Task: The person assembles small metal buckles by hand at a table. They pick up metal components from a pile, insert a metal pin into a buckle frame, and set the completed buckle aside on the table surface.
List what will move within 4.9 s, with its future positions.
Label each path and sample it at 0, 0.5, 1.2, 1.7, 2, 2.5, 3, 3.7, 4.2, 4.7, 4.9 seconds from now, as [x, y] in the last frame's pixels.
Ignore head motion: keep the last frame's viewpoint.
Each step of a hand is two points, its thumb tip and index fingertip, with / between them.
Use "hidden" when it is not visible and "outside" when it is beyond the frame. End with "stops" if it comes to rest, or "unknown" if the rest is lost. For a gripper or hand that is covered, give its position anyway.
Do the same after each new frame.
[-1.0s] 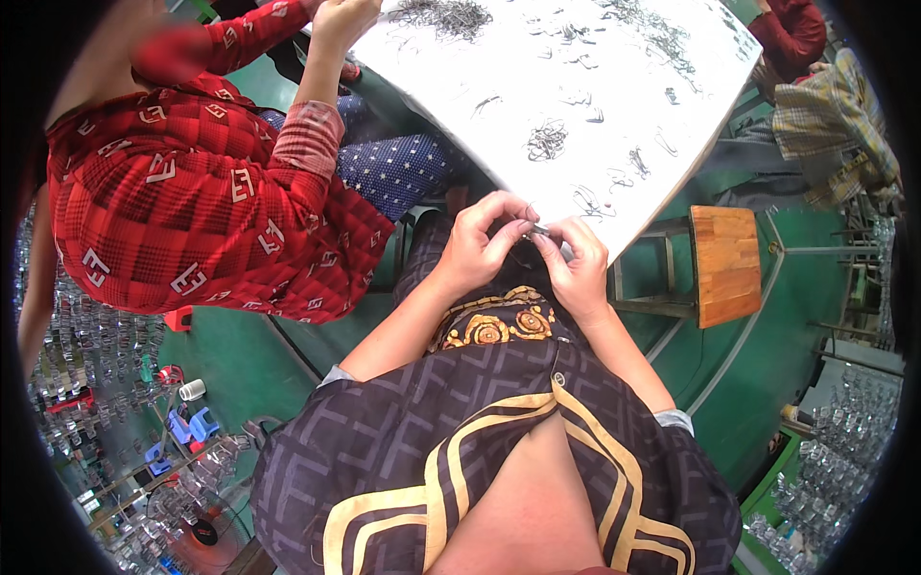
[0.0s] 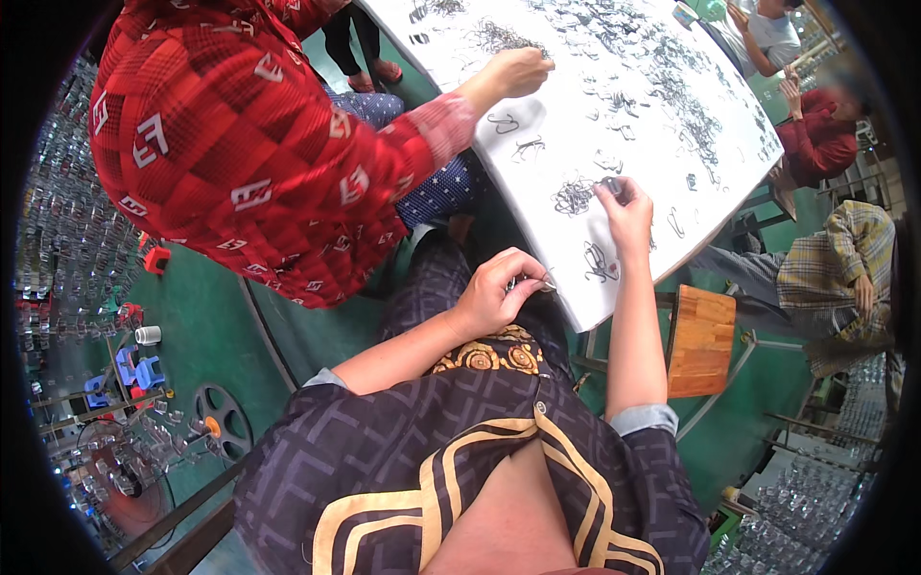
chain of metal buckles and wire hooks: [544, 285] [543, 286] [525, 282] [532, 281] [530, 284] [532, 280] [538, 269] [555, 260] [552, 263] [560, 252] [555, 250]
small metal buckle: [610, 185] [552, 278] [560, 274] [560, 275] [560, 276] [562, 272] [560, 259] [562, 256] [571, 256] [574, 248] [570, 246]
small metal buckle: hidden hidden hidden hidden hidden hidden hidden hidden hidden [581, 193] [560, 221]
thin wire hook: [502, 122] [502, 122] [502, 122] hidden hidden hidden [552, 240] [560, 240] [563, 244] [563, 233] hidden
left hand: [533, 282]/[537, 279] [527, 288]/[530, 283] [503, 192]/[502, 188] [521, 136]/[521, 138] [517, 126]/[516, 128] [514, 127]/[510, 126] [544, 246]/[543, 243] [551, 242]/[550, 239] [547, 245]/[549, 243] [551, 235]/[552, 236] [545, 232]/[545, 229]
right hand: [596, 190]/[604, 185] [548, 287]/[553, 275] [563, 284]/[570, 277] [568, 284]/[574, 276] [565, 283]/[571, 275] [562, 281]/[570, 274] [559, 268]/[564, 262] [609, 204]/[615, 193] [598, 159]/[603, 161] [593, 198]/[590, 194] [573, 228]/[575, 225]

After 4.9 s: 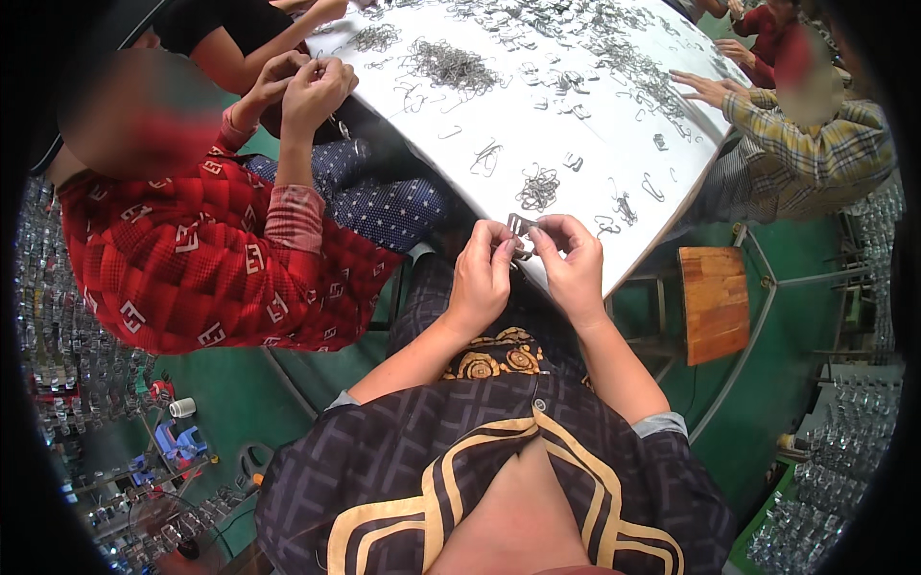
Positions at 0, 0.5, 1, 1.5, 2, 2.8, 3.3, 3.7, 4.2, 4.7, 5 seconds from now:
chain of metal buckles and wire hooks: [521, 256] [509, 265] [526, 273] [523, 268] [535, 256] [544, 274] [554, 258] [556, 260] [550, 267] [532, 266] [528, 282]
small metal buckle: [521, 226] [531, 238] [548, 245] [541, 240] [541, 252] [550, 267] [557, 256] hidden hidden hidden hidden
small metal buckle: [571, 161] [571, 161] [571, 161] [571, 161] [571, 161] [575, 175] [570, 230] [573, 243] [571, 247] [549, 252] [552, 256]
thin wire hook: [449, 132] [449, 132] [485, 175] [531, 234] [541, 236] [561, 250] hidden hidden hidden hidden hidden
left hand: [507, 242]/[507, 238] [504, 240]/[504, 233] [442, 132]/[442, 133] [520, 238]/[520, 233] [527, 241]/[532, 237] [539, 257]/[546, 253] [547, 248]/[547, 245] [544, 257]/[548, 248] [453, 119]/[455, 118] [461, 129]/[463, 126] [477, 151]/[476, 146]
right hand: [534, 230]/[537, 225] [546, 247]/[551, 244] [561, 255]/[566, 255] [556, 249]/[561, 246] [565, 231]/[564, 225] [569, 187]/[574, 179] [568, 247]/[567, 230] [574, 251]/[573, 240] [568, 261]/[570, 246] [550, 265]/[550, 252] [555, 266]/[555, 254]

